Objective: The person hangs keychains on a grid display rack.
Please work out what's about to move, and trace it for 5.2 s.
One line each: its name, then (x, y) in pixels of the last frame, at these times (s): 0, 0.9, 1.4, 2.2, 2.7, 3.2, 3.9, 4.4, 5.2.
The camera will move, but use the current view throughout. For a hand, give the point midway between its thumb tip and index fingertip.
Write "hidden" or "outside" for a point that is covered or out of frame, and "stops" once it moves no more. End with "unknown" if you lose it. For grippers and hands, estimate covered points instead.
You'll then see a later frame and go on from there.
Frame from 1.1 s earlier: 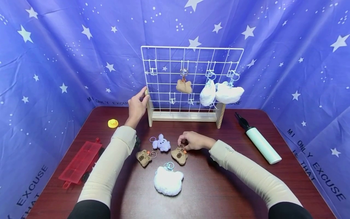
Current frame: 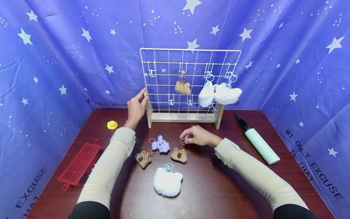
brown capybara plush keychain: (179, 155) (181, 141) (177, 136) (168, 120) (165, 106) (158, 98) (151, 92) (153, 92) (152, 89)
right hand: (185, 141) (185, 130) (181, 123) (170, 105) (166, 89) (158, 80) (152, 74) (155, 74) (167, 87)

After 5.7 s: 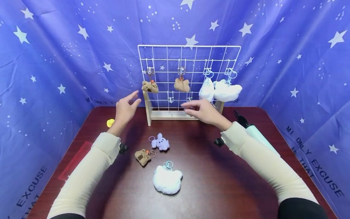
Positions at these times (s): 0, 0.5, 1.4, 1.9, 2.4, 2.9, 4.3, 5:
left hand: (141, 94) (149, 122) (154, 138) (154, 139) (155, 140) (153, 140) (154, 135) (159, 130)
right hand: (186, 108) (205, 121) (225, 115) stops

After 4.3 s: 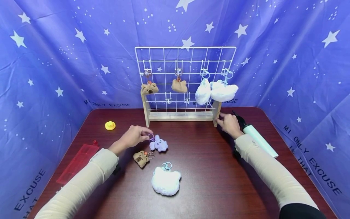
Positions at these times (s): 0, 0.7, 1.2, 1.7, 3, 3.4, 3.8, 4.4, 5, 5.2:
purple bunny plush keychain: (159, 144) (160, 144) (161, 141) (162, 138) (167, 126) (166, 122) (167, 117) (168, 116) (170, 112) (169, 112)
left hand: (153, 137) (158, 131) (161, 129) (163, 126) (168, 114) (169, 111) (169, 107) (170, 105) (168, 105) (166, 106)

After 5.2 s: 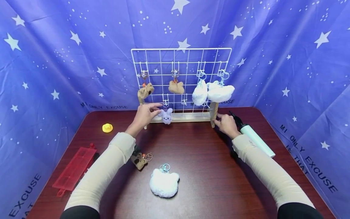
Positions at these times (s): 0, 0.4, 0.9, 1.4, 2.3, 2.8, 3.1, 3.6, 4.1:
brown capybara plush keychain: (140, 161) (140, 161) (140, 161) (140, 161) (140, 161) (140, 162) (141, 162) (142, 160) (149, 157)
left hand: (164, 108) (161, 115) (159, 127) (156, 137) (152, 155) (152, 158) (151, 158) (154, 151) (158, 144)

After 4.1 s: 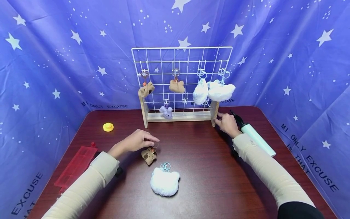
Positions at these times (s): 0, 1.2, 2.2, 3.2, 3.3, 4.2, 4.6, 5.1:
brown capybara plush keychain: (149, 156) (168, 142) (174, 136) (180, 129) (180, 129) (184, 119) (186, 117) (186, 116)
left hand: (158, 143) (170, 131) (175, 124) (183, 117) (183, 117) (187, 106) (188, 104) (188, 103)

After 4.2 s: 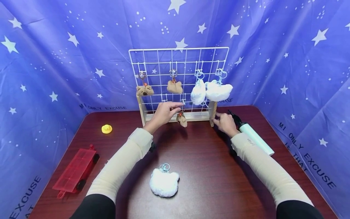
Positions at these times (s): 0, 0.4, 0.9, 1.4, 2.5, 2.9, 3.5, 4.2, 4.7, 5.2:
brown capybara plush keychain: (182, 120) (184, 117) (184, 116) stops
left hand: (185, 106) (186, 104) (186, 103) (185, 104) (179, 117) (174, 124) (171, 144) (169, 162) (168, 169) (168, 168)

